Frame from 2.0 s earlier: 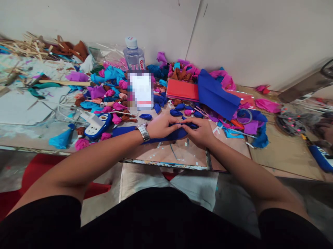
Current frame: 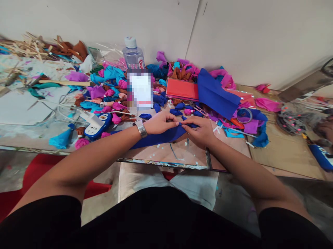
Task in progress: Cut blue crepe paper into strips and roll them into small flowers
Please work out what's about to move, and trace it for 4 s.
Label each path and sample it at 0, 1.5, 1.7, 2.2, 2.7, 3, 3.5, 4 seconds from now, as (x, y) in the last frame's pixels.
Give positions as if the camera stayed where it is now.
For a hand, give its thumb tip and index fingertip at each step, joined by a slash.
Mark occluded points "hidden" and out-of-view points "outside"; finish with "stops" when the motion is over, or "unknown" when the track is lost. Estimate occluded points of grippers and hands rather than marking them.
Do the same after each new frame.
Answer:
left hand: (181, 124)/(177, 129) (182, 124)/(182, 124) (182, 124)/(182, 124) (182, 124)/(182, 124) (182, 124)/(182, 124) (181, 124)/(181, 125) (176, 123)/(178, 123) (170, 118)/(174, 118)

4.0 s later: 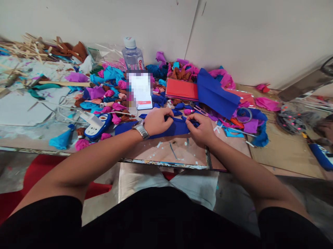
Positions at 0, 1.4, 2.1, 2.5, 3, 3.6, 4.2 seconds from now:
left hand: (170, 118)/(173, 118) (179, 126)/(180, 128) (178, 127)/(178, 130) (178, 126)/(178, 129) (178, 126)/(178, 129) stops
right hand: (187, 122)/(186, 123) (183, 125)/(182, 126) (181, 127)/(181, 127) stops

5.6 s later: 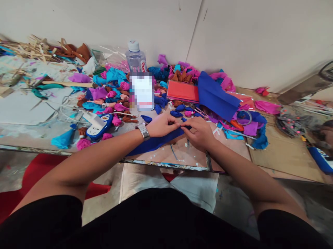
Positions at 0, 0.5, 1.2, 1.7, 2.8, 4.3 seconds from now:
dark blue crepe paper strip: (157, 141) (159, 143) (160, 143) (160, 142) (163, 137) (162, 141)
left hand: (182, 125)/(179, 130) (181, 127)/(180, 128) (181, 127)/(180, 129) (179, 128)/(179, 129) (173, 123)/(175, 125) (179, 128)/(179, 131)

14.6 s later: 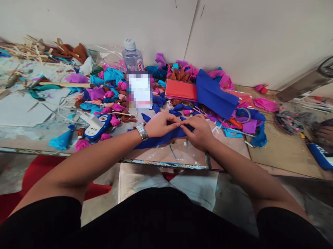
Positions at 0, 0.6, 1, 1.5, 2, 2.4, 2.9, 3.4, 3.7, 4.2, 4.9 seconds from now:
left hand: (181, 124)/(179, 127) (181, 126)/(180, 127) (180, 127)/(179, 127) (177, 128)/(178, 127) (179, 129)/(180, 129) (178, 127)/(178, 128) (177, 128)/(178, 128) (173, 127)/(178, 129) (175, 128)/(176, 132) (179, 126)/(176, 130) (178, 129)/(178, 130)

